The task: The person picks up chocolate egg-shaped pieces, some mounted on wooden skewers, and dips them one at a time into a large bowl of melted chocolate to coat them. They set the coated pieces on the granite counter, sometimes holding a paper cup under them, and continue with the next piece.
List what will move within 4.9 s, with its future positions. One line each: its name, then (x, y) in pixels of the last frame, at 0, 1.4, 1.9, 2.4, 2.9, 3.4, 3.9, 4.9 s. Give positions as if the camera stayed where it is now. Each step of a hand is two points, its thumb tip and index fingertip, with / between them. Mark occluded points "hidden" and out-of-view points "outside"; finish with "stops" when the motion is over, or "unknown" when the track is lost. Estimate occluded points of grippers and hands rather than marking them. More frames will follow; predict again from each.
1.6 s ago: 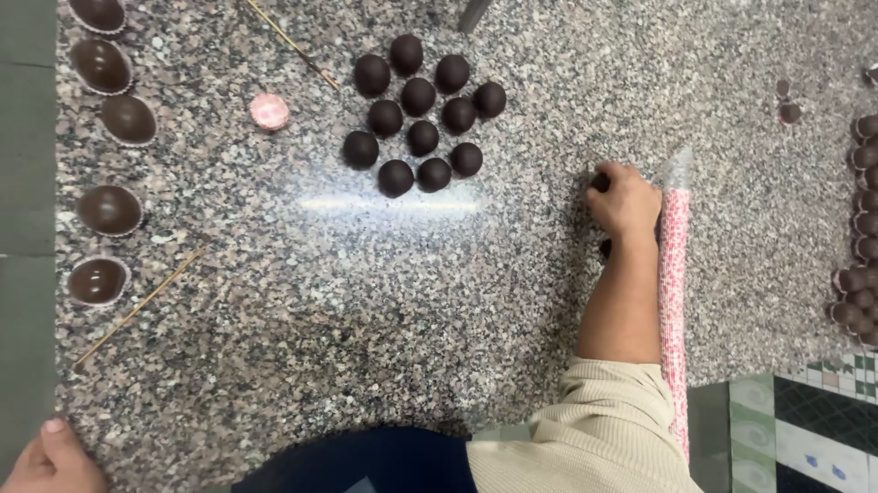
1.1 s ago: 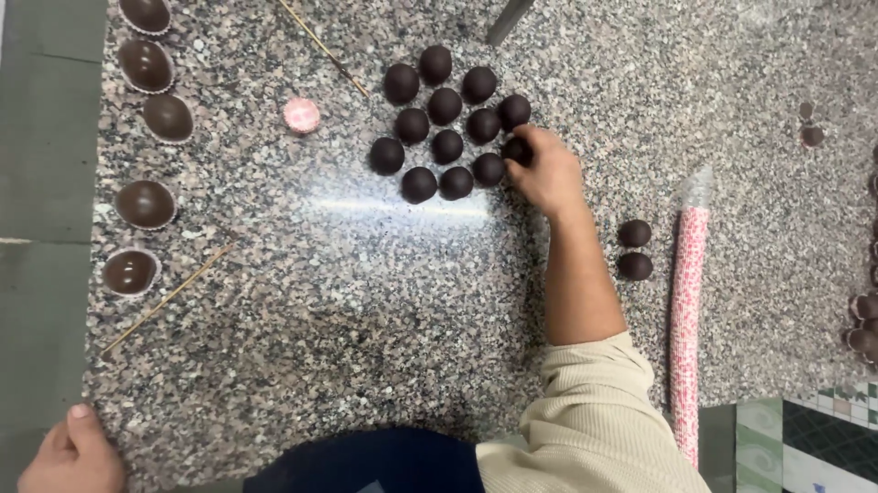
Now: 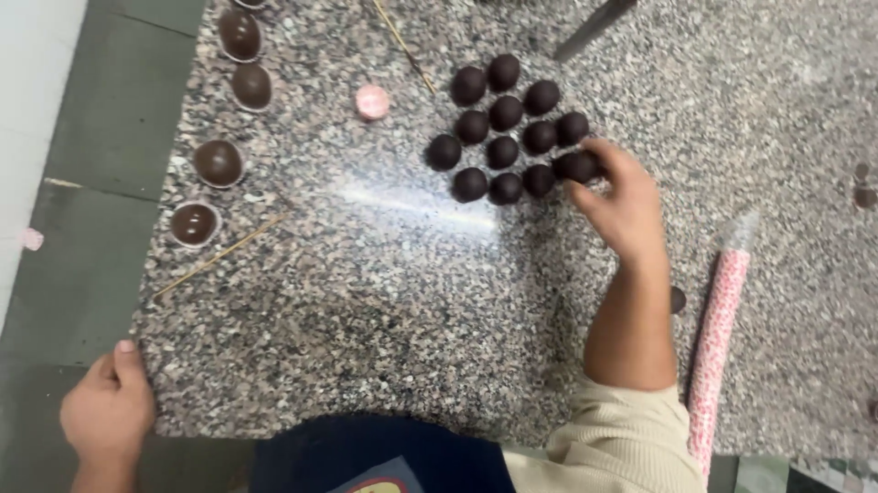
dark chocolate ball: (584, 166) (469, 31) stops
dark chocolate ball: (676, 300) (667, 292) (627, 200) (423, 35) (435, 45) stops
left hand: (127, 354)/(131, 367) (121, 338)/(122, 352) (125, 344)/(129, 366) (119, 347)/(121, 359) (122, 346)/(126, 362) (117, 350)/(121, 356) (126, 347)/(127, 361) outside
right hand: (571, 186)/(588, 141) (652, 286)/(677, 285) (600, 211)/(628, 182) (413, 60)/(401, 17) (464, 208)/(466, 182) (583, 305)/(626, 288) (346, 411)/(373, 346) outside

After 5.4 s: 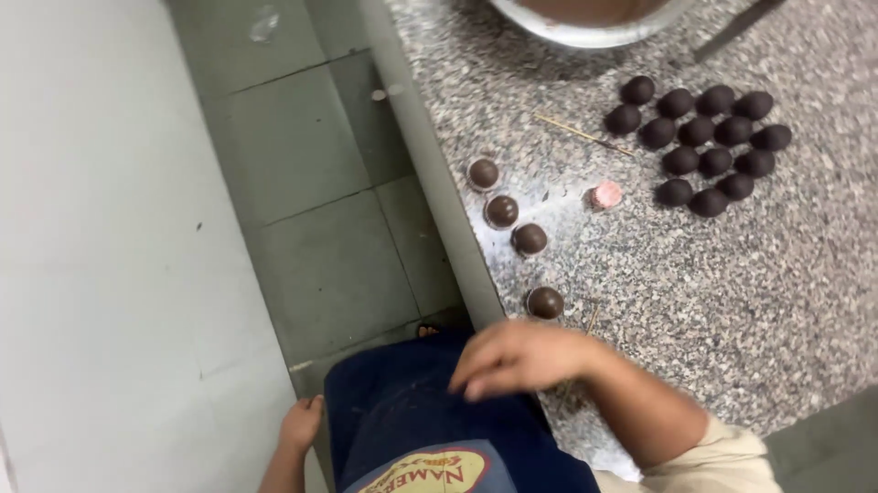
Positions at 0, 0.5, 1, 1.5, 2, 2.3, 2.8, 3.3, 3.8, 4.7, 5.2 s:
dark chocolate ball: (623, 119) (623, 119) (623, 119) (623, 119) (623, 119) (623, 119) (623, 119) (623, 119) (666, 137) (561, 5) (554, 12)
wooden skewer: (584, 136) (608, 135) (636, 134) (670, 132) (677, 97) (677, 90) (676, 90) (652, 92) (725, 158) (558, 12) (533, 16)
large metal bowl of melted chocolate: (590, 8) (590, 8) (590, 8) (590, 8) (590, 8) (590, 8) (590, 8) (590, 8) (590, 8) outside outside
left hand: (321, 393)/(317, 407) (279, 219)/(274, 226) (303, 101)/(294, 116) (334, 63)/(328, 73) (350, 70)/(345, 76) (341, 75)/(335, 84) (344, 85)/(337, 92) (345, 85)/(340, 92) (352, 49)/(340, 59) outside outside
right hand: (472, 395)/(456, 387) (544, 106)/(543, 101) (524, 60)/(531, 48) (688, 65)/(702, 57) (711, 26)/(719, 21) (717, 20)/(722, 14) (715, 19)/(718, 14) (676, 30)/(680, 25) (767, 106)/(758, 102) outside outside

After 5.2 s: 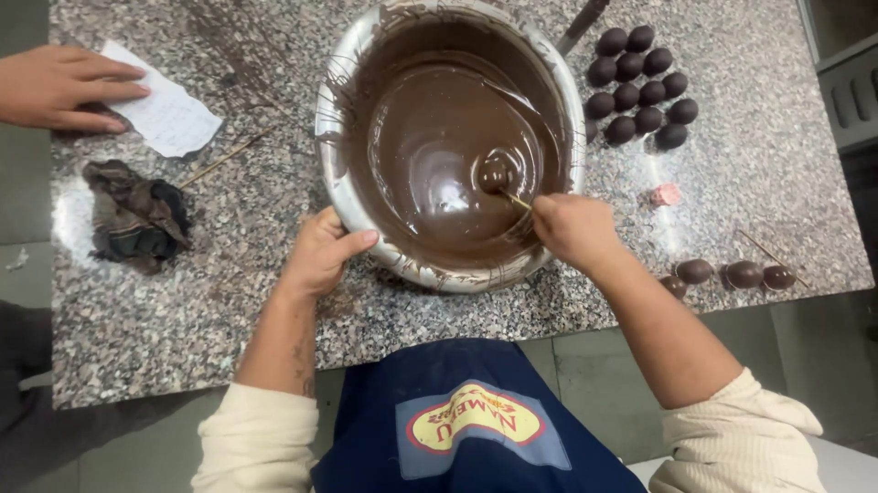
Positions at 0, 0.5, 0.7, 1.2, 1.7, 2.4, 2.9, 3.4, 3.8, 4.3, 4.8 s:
dark chocolate ball: (494, 174) (499, 201) (477, 222) (515, 194) (461, 205) (536, 90) (530, 95) (551, 88) (572, 95) (552, 114) (568, 108)
wooden skewer: (521, 203) (528, 233) (525, 234) (548, 215) (503, 225) (578, 146) (572, 145) (582, 141) (602, 151) (591, 167) (600, 167)
left hand: (372, 236)/(377, 220) (375, 234)/(380, 219) (375, 233)/(380, 217) (374, 234)/(380, 215) (364, 217)/(370, 198) (259, 229)/(261, 226) (131, 325)/(92, 324) (125, 319)/(86, 320) stops
right hand: (537, 212)/(549, 218) (540, 245)/(546, 247) (546, 246)/(541, 253) (567, 228)/(578, 240) (522, 239)/(519, 246) (595, 173)/(588, 174) (589, 167)/(585, 168) (599, 170)/(593, 171) (618, 180)/(611, 181) (611, 189)/(603, 192) (614, 193)/(606, 196)

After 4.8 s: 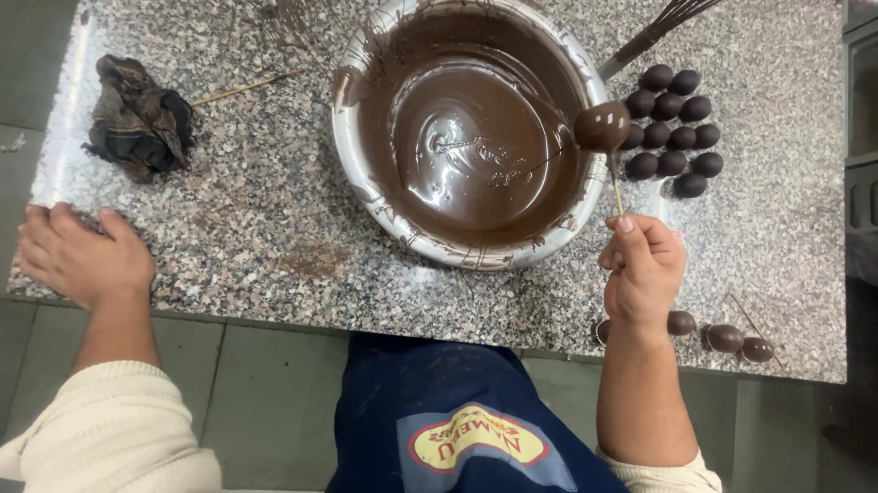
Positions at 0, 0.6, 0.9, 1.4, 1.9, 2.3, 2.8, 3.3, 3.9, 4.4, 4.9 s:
dark chocolate ball: (601, 127) (601, 139) (573, 120) (565, 139) (585, 149) (571, 159) (548, 193) (551, 207) (552, 206) (559, 193) (551, 193)
wooden skewer: (617, 192) (621, 200) (600, 187) (588, 199) (599, 211) (589, 216) (561, 241) (564, 254) (564, 253) (568, 242) (564, 240)
right hand: (625, 221)/(616, 222) (631, 230)/(621, 237) (617, 210)/(604, 225) (603, 230)/(595, 233) (611, 239)/(601, 243) (603, 242)/(594, 246) (576, 257)/(566, 267) (570, 278)/(560, 274) (573, 275)/(557, 271) (573, 268)/(563, 257) (571, 266)/(560, 258)

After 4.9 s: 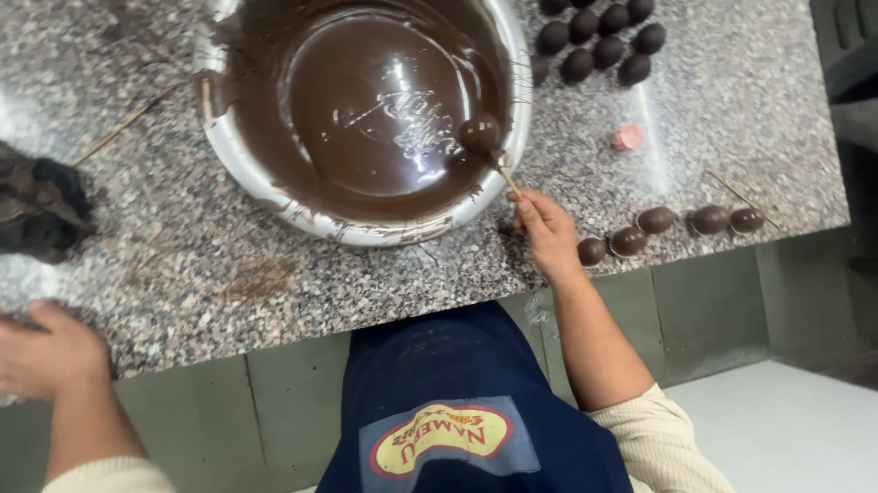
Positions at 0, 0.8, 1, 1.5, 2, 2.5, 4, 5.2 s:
dark chocolate ball: (479, 133) (478, 128) (475, 132) (454, 119) (466, 119) (479, 119) stops
wooden skewer: (508, 178) (504, 176) (504, 174) (470, 151) (490, 153) (511, 156) (511, 164) (513, 163)
small stack of pink paper cups: (628, 137) (628, 137) (628, 137) (639, 128) (747, 86) (171, 242) (194, 241) (194, 241)
left hand: (48, 301)/(5, 310) (113, 329)/(83, 317) (335, 284)/(338, 266) (672, 148)/(669, 143) (833, 95)/(821, 89) (194, 258)/(180, 260) (288, 284)/(285, 280) (364, 300)/(359, 274)
right hand: (522, 203)/(511, 198) (517, 197)/(509, 200) (521, 198)/(512, 197) (497, 189)/(494, 168) (554, 181)/(548, 144) (527, 182)/(520, 189) stops

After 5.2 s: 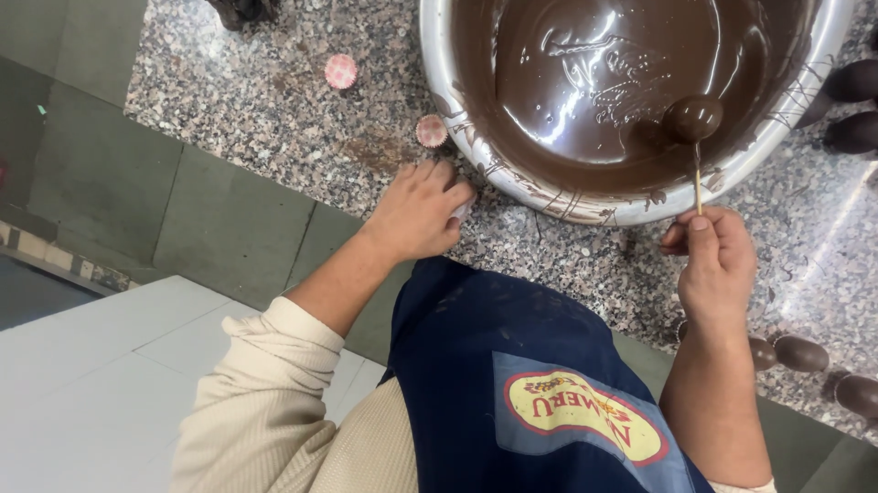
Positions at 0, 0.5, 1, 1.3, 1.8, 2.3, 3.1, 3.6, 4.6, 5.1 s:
dark chocolate ball: (693, 118) (695, 116) (694, 115) (694, 115) (695, 118) (694, 115) (694, 118) (693, 119) (708, 80) (736, 62)
wooden skewer: (697, 186) (700, 184) (700, 184) (700, 183) (701, 186) (700, 184) (700, 186) (700, 186) (717, 161) (750, 152)
whitish paper cup: (461, 210) (463, 206) (461, 209) (461, 209) (461, 209) (454, 202) (457, 201) (458, 212) (460, 233) (466, 225)
left hand: (452, 222)/(464, 197) (465, 233)/(473, 184) (459, 192)/(442, 160) (465, 219)/(469, 209) (465, 224)/(489, 199) (462, 257)/(466, 216) (468, 250)/(469, 201) (456, 205)/(443, 200) (459, 224)/(449, 214) (461, 217)/(478, 202)
right hand: (702, 219)/(687, 220) (704, 217)/(690, 218) (704, 217)/(689, 217) (703, 216)/(688, 216) (705, 219)/(689, 219) (706, 217)/(690, 217) (704, 218)/(689, 218) (706, 219)/(689, 221) (720, 205)/(700, 207) (756, 204)/(738, 202)

